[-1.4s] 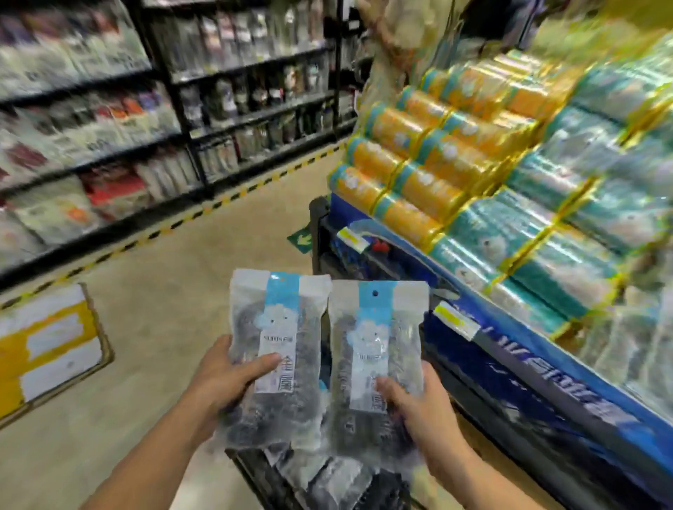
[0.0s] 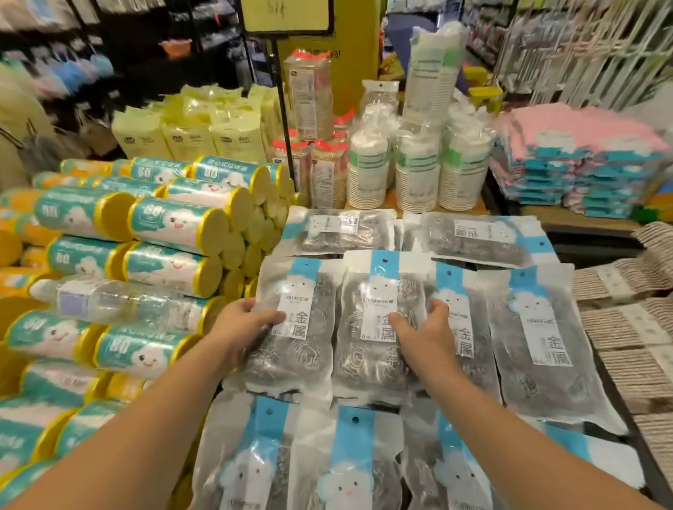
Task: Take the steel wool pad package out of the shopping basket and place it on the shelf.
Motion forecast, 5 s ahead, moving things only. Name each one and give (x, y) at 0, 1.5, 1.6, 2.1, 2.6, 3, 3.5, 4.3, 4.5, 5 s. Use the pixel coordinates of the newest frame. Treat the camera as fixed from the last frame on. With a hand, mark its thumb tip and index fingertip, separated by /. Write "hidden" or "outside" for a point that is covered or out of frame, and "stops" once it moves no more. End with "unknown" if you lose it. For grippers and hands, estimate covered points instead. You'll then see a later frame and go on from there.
steel wool pad package: hidden outside outside outside outside outside outside outside (316, 431) (463, 324)
steel wool pad package: hidden outside outside outside outside outside outside outside (512, 417) (581, 340)
left hand: (290, 320)/(269, 309) outside outside outside outside outside outside outside (303, 430)/(275, 416) (455, 318)/(435, 304)
right hand: (391, 314)/(428, 296) outside outside outside outside outside outside outside/(400, 463) (535, 383)/(572, 347) (592, 319)/(606, 314)

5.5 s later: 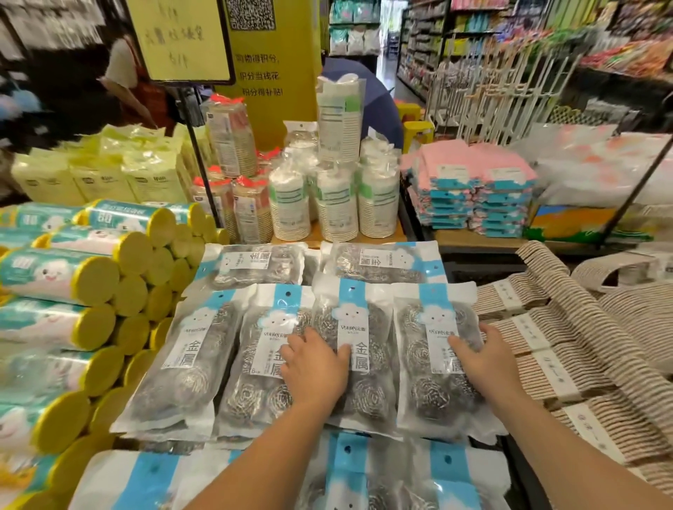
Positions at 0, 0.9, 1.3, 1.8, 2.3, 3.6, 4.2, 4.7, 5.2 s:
left hand: (346, 338)/(313, 333) outside outside outside outside unknown
right hand: (449, 337)/(472, 328) outside outside outside outside unknown

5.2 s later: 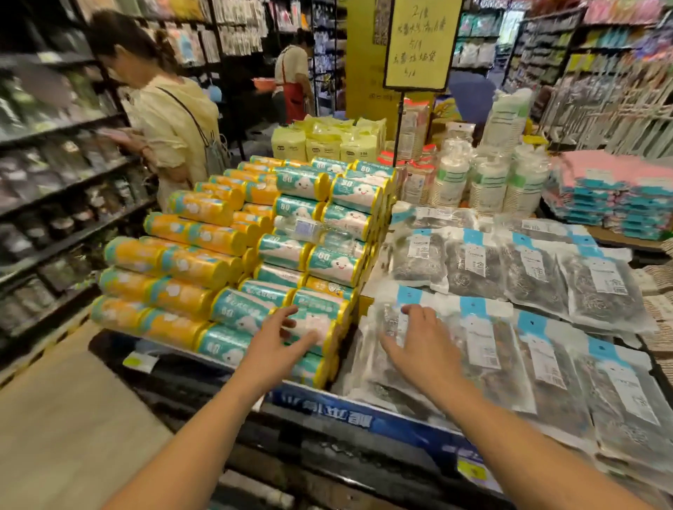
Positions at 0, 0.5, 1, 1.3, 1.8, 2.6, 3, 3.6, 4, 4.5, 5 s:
steel wool pad package: outside outside outside outside outside (92, 501) (255, 354) (513, 344) (510, 364) (510, 364) (527, 356)
steel wool pad package: hidden outside outside outside outside outside (338, 372) (651, 378) (648, 389) (635, 386) (669, 386)
left hand: (316, 330)/(300, 307) outside outside outside outside outside (221, 369)/(217, 358) (547, 326)/(510, 327) (562, 351)/(517, 339) (583, 378)/(527, 327) (444, 371)/(400, 334)
right hand: (379, 329)/(402, 307) outside outside outside outside (185, 506)/(178, 504) (372, 351)/(360, 359) outside/(663, 362) (644, 387)/(640, 382) (621, 386)/(644, 380) (531, 352)/(549, 320)

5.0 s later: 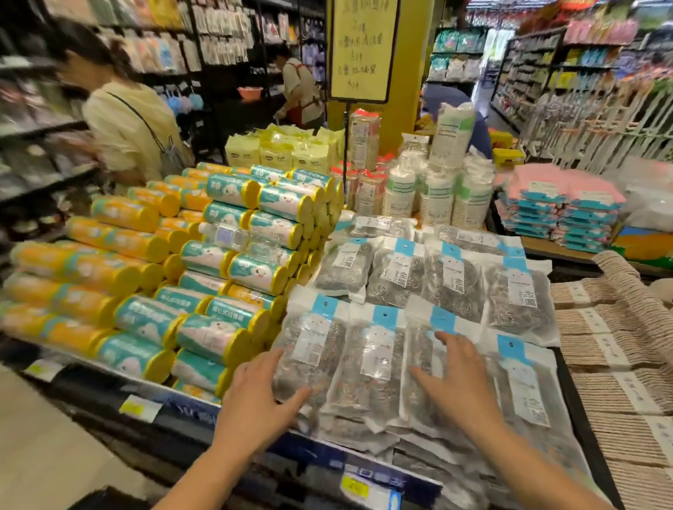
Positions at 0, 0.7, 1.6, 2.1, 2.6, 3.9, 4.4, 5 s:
steel wool pad package: hidden outside outside outside outside (340, 258) (347, 258) (347, 256)
steel wool pad package: hidden outside outside outside outside (402, 266) (398, 265) (393, 260)
left hand: (312, 383)/(285, 344) outside outside outside outside (343, 255)/(329, 253) (350, 255)/(336, 255) (236, 258)/(217, 245)
right hand: (407, 364)/(434, 331) outside outside outside outside (418, 249)/(427, 257) (406, 264)/(422, 255) (276, 247)/(288, 235)

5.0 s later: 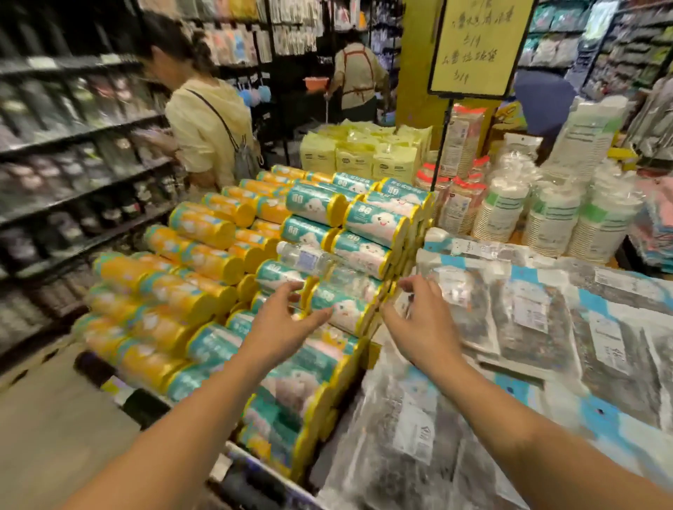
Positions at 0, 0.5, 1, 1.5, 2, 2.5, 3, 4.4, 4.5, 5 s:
steel wool pad package: hidden outside outside outside outside outside outside (616, 345) (614, 345) (609, 336)
steel wool pad package: hidden outside outside outside outside outside (62, 498) outside outside outside
left hand: (332, 309)/(305, 284) outside outside outside outside outside outside (609, 329)/(580, 318) (612, 331)/(581, 320) (565, 311)/(520, 287)
right hand: (383, 299)/(397, 281) outside outside outside outside outside (92, 481)/(116, 445) outside outside (666, 318)/outside

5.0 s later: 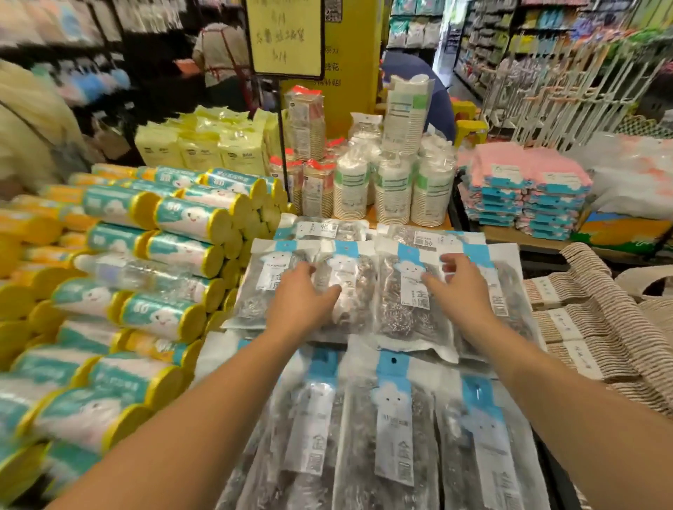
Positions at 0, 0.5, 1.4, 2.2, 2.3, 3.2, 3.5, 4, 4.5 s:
steel wool pad package: hidden outside outside outside outside outside hidden (126, 438) (204, 427)
steel wool pad package: hidden hidden hidden outside outside outside outside (275, 412) (303, 427)
left hand: (341, 281)/(313, 264) outside outside outside outside outside outside (157, 416)/(128, 378) (214, 422)/(193, 394)
right hand: (422, 271)/(440, 255) outside outside outside outside outside outside (276, 417)/(312, 389) (323, 428)/(345, 408)

